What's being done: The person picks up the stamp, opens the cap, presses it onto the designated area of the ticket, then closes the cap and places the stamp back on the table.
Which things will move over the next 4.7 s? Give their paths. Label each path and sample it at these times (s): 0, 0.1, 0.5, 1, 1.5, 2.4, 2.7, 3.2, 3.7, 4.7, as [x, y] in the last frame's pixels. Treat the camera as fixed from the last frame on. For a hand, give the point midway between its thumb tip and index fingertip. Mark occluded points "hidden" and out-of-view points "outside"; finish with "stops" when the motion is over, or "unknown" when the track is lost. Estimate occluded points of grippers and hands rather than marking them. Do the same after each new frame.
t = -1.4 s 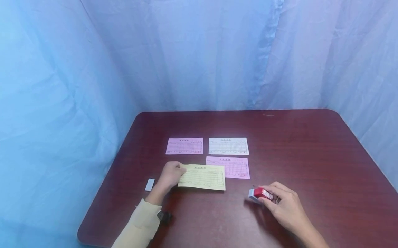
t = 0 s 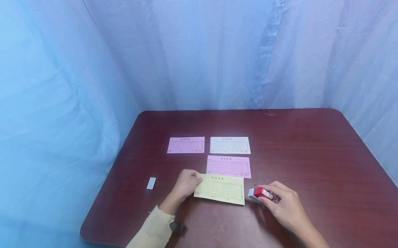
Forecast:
yellow paper ticket: [220, 189] [220, 190] [223, 192] [226, 193] [225, 194] stops
red and grey stamp: [260, 194] [260, 194] [260, 194] [254, 197] [249, 199] [245, 201] [245, 201] [245, 201] [247, 193] [261, 185]
left hand: [205, 180] [205, 180] [207, 183] [207, 186] [209, 186] [207, 186] [207, 186] [208, 186] [208, 186] [208, 182]
right hand: [260, 192] [260, 192] [260, 192] [254, 196] [247, 199] [243, 202] [243, 201] [244, 201] [246, 193] [260, 184]

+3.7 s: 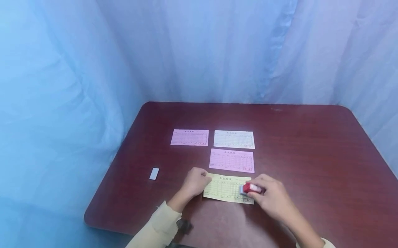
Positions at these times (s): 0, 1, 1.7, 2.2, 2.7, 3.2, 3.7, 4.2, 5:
yellow paper ticket: [228, 188] [226, 186] [216, 177] [213, 172] [209, 170] [203, 167] [199, 164] [194, 160] [187, 157]
red and grey stamp: [250, 189] [264, 181] [263, 182] stops
left hand: [210, 180] [211, 176] [202, 168] [199, 164] [195, 162] [189, 159] [186, 157] [181, 154] [176, 150]
right hand: [249, 188] [263, 180] [263, 181] [263, 182] stops

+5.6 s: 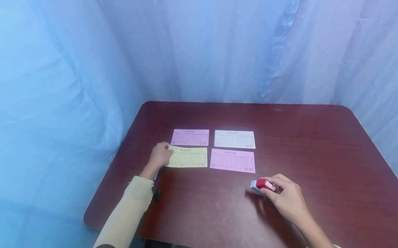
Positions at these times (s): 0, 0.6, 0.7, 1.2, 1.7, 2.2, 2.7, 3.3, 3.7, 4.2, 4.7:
small pale grey stamp cap: [155, 174] [155, 174] [155, 174] [155, 174] hidden hidden hidden [165, 171] [168, 167] [172, 167] [182, 168]
left hand: [175, 148] [169, 145] [168, 146] [159, 162] [161, 167] [160, 168] [166, 168] [170, 167] [173, 164] [181, 164] [190, 165]

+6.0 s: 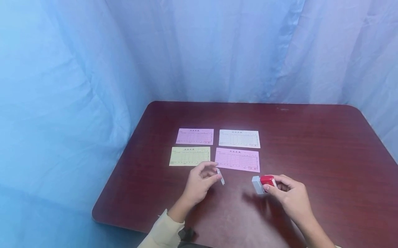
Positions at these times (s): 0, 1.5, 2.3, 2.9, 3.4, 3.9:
red and grey stamp: [264, 183] [257, 184] stops
small pale grey stamp cap: [220, 176] [243, 186] [245, 187] [244, 185] [244, 184] [245, 188]
left hand: [223, 170] [245, 180] stops
right hand: [266, 182] [261, 183] [259, 184] stops

